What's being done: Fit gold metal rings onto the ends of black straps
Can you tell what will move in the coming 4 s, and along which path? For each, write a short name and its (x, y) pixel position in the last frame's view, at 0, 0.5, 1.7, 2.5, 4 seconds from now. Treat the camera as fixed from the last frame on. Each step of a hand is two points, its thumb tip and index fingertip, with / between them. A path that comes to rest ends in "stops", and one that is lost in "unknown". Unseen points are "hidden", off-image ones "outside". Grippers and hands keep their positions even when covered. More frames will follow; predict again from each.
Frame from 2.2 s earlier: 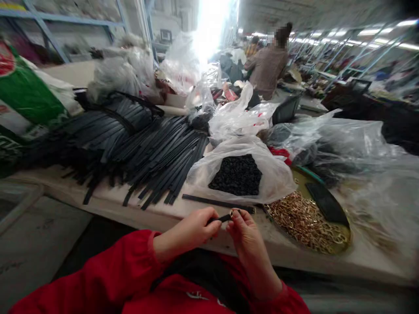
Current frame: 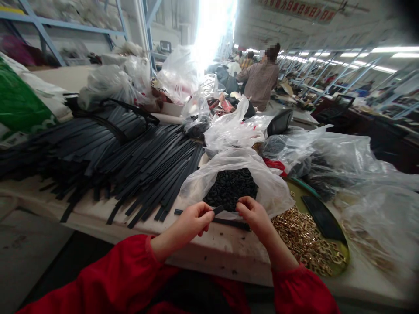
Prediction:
black strap: (211, 212) (209, 230) (209, 237) (207, 241) (193, 259)
small black keeper loop: (240, 203) (226, 230) (221, 239) (215, 246) (220, 261)
left hand: (215, 214)/(214, 217) (214, 233)/(214, 237) (214, 238)/(215, 243) (214, 250)/(215, 239) (213, 267)/(212, 260)
right hand: (237, 204)/(236, 206) (228, 231)/(220, 224) (224, 237)/(223, 232) (220, 245)/(215, 248) (223, 259)/(218, 257)

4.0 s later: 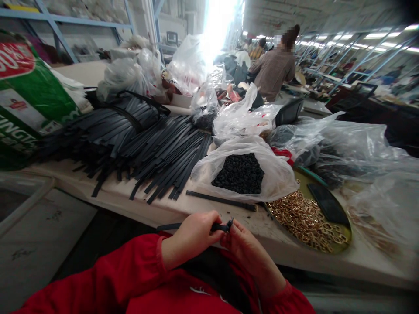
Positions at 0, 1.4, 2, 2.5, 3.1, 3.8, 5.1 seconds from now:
black strap: (203, 227) (211, 228) (215, 239) (218, 234) (224, 207) (223, 202) (223, 202)
small black keeper loop: (227, 228) (221, 229) (219, 240) (222, 234) (250, 211) hidden hidden
black strap: hidden hidden hidden hidden hidden (179, 176) (211, 202)
left hand: (221, 232)/(220, 228) (218, 234)/(224, 228) (217, 241)/(224, 238) (219, 236)/(220, 237) (231, 211)/(229, 207) (179, 163)/(178, 164) (222, 196)/(223, 196)
right hand: (230, 224)/(225, 224) (224, 229)/(226, 230) (224, 242)/(224, 244) (226, 237)/(225, 240) (257, 214)/(256, 214) (245, 217)/(249, 206) (244, 180)/(244, 176)

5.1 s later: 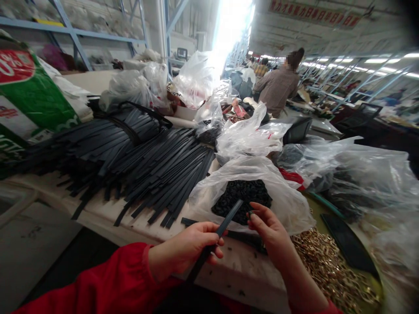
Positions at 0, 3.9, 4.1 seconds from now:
black strap: (211, 245) (175, 278) (199, 272)
small black keeper loop: (251, 214) hidden (252, 267)
left hand: (225, 240)/(226, 235) (199, 259)/(204, 256) (213, 267)/(214, 272)

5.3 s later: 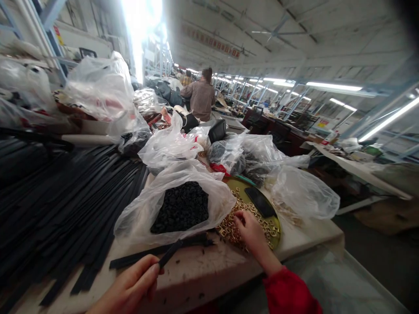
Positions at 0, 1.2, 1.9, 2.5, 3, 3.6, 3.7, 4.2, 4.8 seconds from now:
black strap: (159, 265) (144, 304) (153, 282) outside (129, 292) (125, 280) (127, 284) (128, 288) (137, 289)
gold metal ring: (234, 215) (153, 289) (156, 278) (152, 309) (148, 279) (144, 252) (144, 255) hidden hidden
small black keeper loop: hidden hidden hidden hidden hidden (191, 206) (180, 217) (164, 254) (159, 268)
left hand: (164, 266)/(161, 283) (153, 305)/(153, 302) (160, 274)/(156, 286) outside (143, 285)/(146, 293) (145, 242)/(149, 249) (147, 247)/(150, 253) (147, 275)/(152, 278) (140, 296)/(154, 291)
right hand: (233, 220)/(232, 219) (153, 296)/(156, 291) (164, 269)/(158, 279) (152, 312)/(160, 311) (195, 225)/(192, 224) (189, 208)/(190, 205) (178, 218)/(180, 213) (165, 257)/(170, 259) (158, 265)/(161, 257)

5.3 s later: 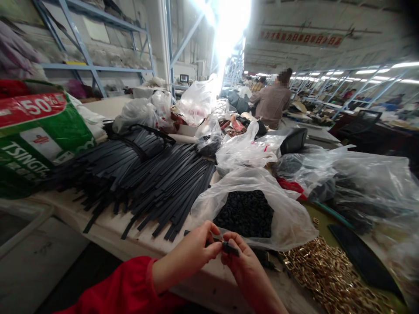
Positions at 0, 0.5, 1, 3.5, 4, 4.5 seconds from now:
black strap: (216, 243) (210, 258) (211, 278) hidden hidden (238, 282)
small black keeper loop: (227, 248) (225, 259) (221, 282) hidden hidden hidden
left hand: (222, 243)/(220, 236) (216, 267)/(222, 258) (216, 297)/(229, 272) unknown
right hand: (231, 239)/(225, 241) (230, 251)/(237, 261) (223, 274)/(227, 275) (250, 186)/(230, 189) (263, 160)/(243, 166) (257, 251)/(251, 246)

